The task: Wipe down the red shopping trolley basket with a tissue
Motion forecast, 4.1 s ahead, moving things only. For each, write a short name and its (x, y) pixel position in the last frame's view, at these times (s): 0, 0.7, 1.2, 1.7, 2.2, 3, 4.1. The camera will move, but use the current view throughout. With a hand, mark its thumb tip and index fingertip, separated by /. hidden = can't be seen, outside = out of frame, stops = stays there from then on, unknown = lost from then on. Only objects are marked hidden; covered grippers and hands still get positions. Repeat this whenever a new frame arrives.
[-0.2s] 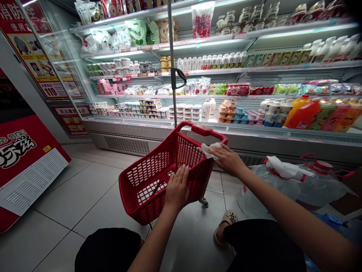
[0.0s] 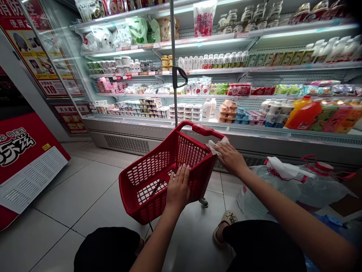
red shopping trolley: (169, 172) (171, 171) (171, 171) (170, 172) (173, 173) (172, 171) (177, 171)
white tissue: (218, 146) (212, 154) (222, 145) (226, 141) (216, 151) (206, 155) (206, 159)
left hand: (185, 185)/(189, 166) (187, 185)/(192, 166) (188, 185)/(191, 165) (187, 186)/(191, 167) (187, 186)/(193, 168) (190, 184)/(191, 164) (185, 194)/(186, 175)
right hand: (217, 155)/(212, 146) (211, 168)/(205, 154) (224, 159)/(218, 146) (227, 152)/(221, 139) (220, 164)/(211, 152) (206, 168)/(199, 156) (205, 173)/(199, 159)

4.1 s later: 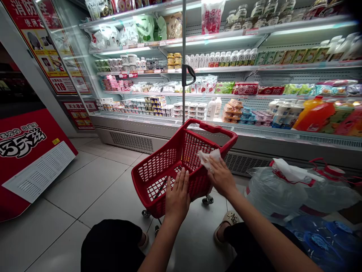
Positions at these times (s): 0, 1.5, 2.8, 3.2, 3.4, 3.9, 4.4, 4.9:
red shopping trolley: (180, 168) (185, 163) (190, 166) (192, 167) (191, 167) (191, 168) (191, 166) (193, 166)
white tissue: (209, 158) (204, 163) (214, 162) (194, 176) (215, 161) (196, 177) (209, 165) (202, 170)
left hand: (188, 191)/(189, 173) (177, 194)/(181, 177) (181, 198)/(183, 178) (176, 199)/(177, 179) (177, 200)/(178, 180) (176, 198)/(176, 180) (183, 201)/(183, 180) (172, 198)/(176, 183)
right hand: (208, 171)/(202, 158) (202, 177)/(197, 163) (214, 173)/(209, 160) (198, 192)/(189, 178) (216, 174)/(212, 160) (200, 193)/(192, 178) (207, 179)/(202, 165) (204, 183)/(198, 169)

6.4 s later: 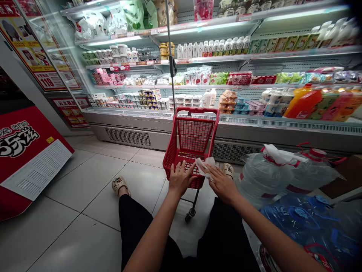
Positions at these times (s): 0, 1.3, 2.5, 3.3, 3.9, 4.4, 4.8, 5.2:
red shopping trolley: (190, 150) (181, 149) (179, 147) (178, 146) (177, 146) (177, 146) (176, 147) (177, 149)
white tissue: (205, 166) (208, 162) (199, 169) (199, 170) (210, 158) (212, 164) (208, 159) (221, 158)
left hand: (195, 177)/(195, 162) (201, 177)/(198, 160) (193, 177)/(195, 159) (195, 178)/(196, 160) (192, 170)/(193, 156) (192, 169)/(192, 154) (197, 172)/(198, 154) (178, 165)/(185, 150)
right hand: (208, 179)/(201, 166) (211, 174)/(208, 161) (195, 183)/(191, 169) (197, 185)/(192, 171) (207, 169)/(205, 158) (213, 176)/(209, 163) (199, 171)/(202, 156) (218, 170)/(221, 156)

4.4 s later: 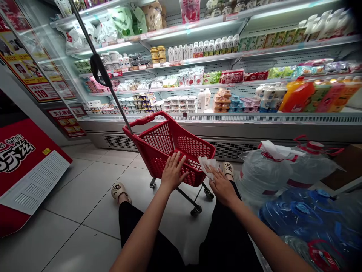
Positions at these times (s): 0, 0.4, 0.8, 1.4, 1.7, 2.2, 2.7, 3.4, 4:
red shopping trolley: (172, 150) (171, 151) (172, 153) (174, 154) (174, 154) (174, 154) (173, 156) (173, 159) (174, 160)
white tissue: (208, 166) (203, 161) (217, 159) (201, 157) (216, 154) (202, 156) (192, 156) (188, 160) (193, 162)
left hand: (188, 173)/(187, 157) (194, 175)/(193, 156) (174, 169)/(179, 154) (179, 172)/(182, 154) (181, 172)/(183, 155) (174, 172)/(180, 155) (169, 167)/(170, 154) (168, 169)/(169, 153) (168, 171)/(170, 153)
right hand: (210, 179)/(205, 165) (196, 174)/(198, 158) (215, 172)/(217, 157) (200, 169)/(197, 156) (210, 163)/(210, 151) (200, 168)/(196, 156) (187, 167)/(185, 154) (184, 170)/(180, 157) (192, 169)/(189, 158)

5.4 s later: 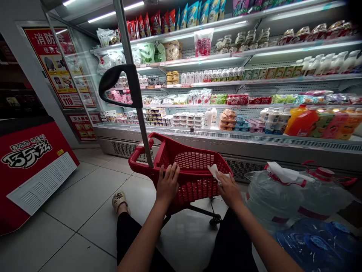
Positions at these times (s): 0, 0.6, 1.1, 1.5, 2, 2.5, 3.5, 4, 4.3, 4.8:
red shopping trolley: (183, 171) (182, 170) (175, 167) (171, 171) (173, 171) (178, 169) stops
white tissue: (214, 172) (185, 172) (201, 179) (191, 194) (182, 201) (203, 189) (202, 198) (196, 199) (199, 190) (193, 201)
left hand: (176, 181)/(180, 168) (176, 179)/(179, 169) (176, 172)/(165, 162) (174, 178)/(161, 167) (164, 175)/(162, 163) (172, 174)/(170, 166) (198, 198)/(194, 180) (190, 196)/(187, 178) (187, 195)/(186, 177) (188, 196)/(189, 179)
right hand: (218, 183)/(214, 172) (188, 184)/(183, 171) (205, 191)/(201, 178) (195, 207)/(189, 193) (191, 217)/(180, 200) (205, 201)/(197, 186) (208, 216)/(196, 196) (197, 215)/(187, 194) (212, 202)/(199, 186) (202, 214)/(187, 198)

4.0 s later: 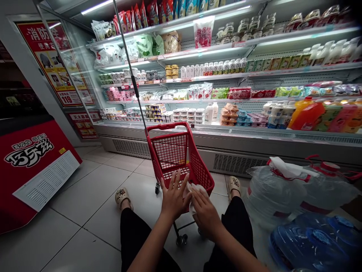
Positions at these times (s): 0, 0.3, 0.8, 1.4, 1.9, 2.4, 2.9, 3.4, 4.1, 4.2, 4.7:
red shopping trolley: (179, 166) (177, 166) (178, 165) (178, 166) (178, 164) (181, 159) (182, 156) (184, 158) (177, 159) (178, 159) (174, 162)
white tissue: (197, 195) (200, 186) (195, 197) (204, 185) (204, 183) (204, 170) (190, 183) (202, 181) (189, 180) (190, 176) (191, 166)
left hand: (191, 192)/(189, 175) (188, 192)/(187, 174) (189, 193)/(190, 176) (192, 195)/(192, 182) (191, 192)/(192, 179) (191, 187)/(193, 178) (189, 179)/(185, 163) (190, 184)/(186, 167) (191, 189)/(183, 170) (190, 192)/(183, 172) (182, 189)/(176, 171)
right hand: (199, 211)/(188, 191) (214, 198)/(200, 183) (204, 210)/(188, 194) (213, 197)/(203, 182) (209, 197)/(201, 182) (209, 179)/(202, 168) (181, 197)/(176, 184) (208, 190)/(198, 178) (195, 197)/(183, 187) (199, 191)/(186, 182) (196, 176)/(187, 169)

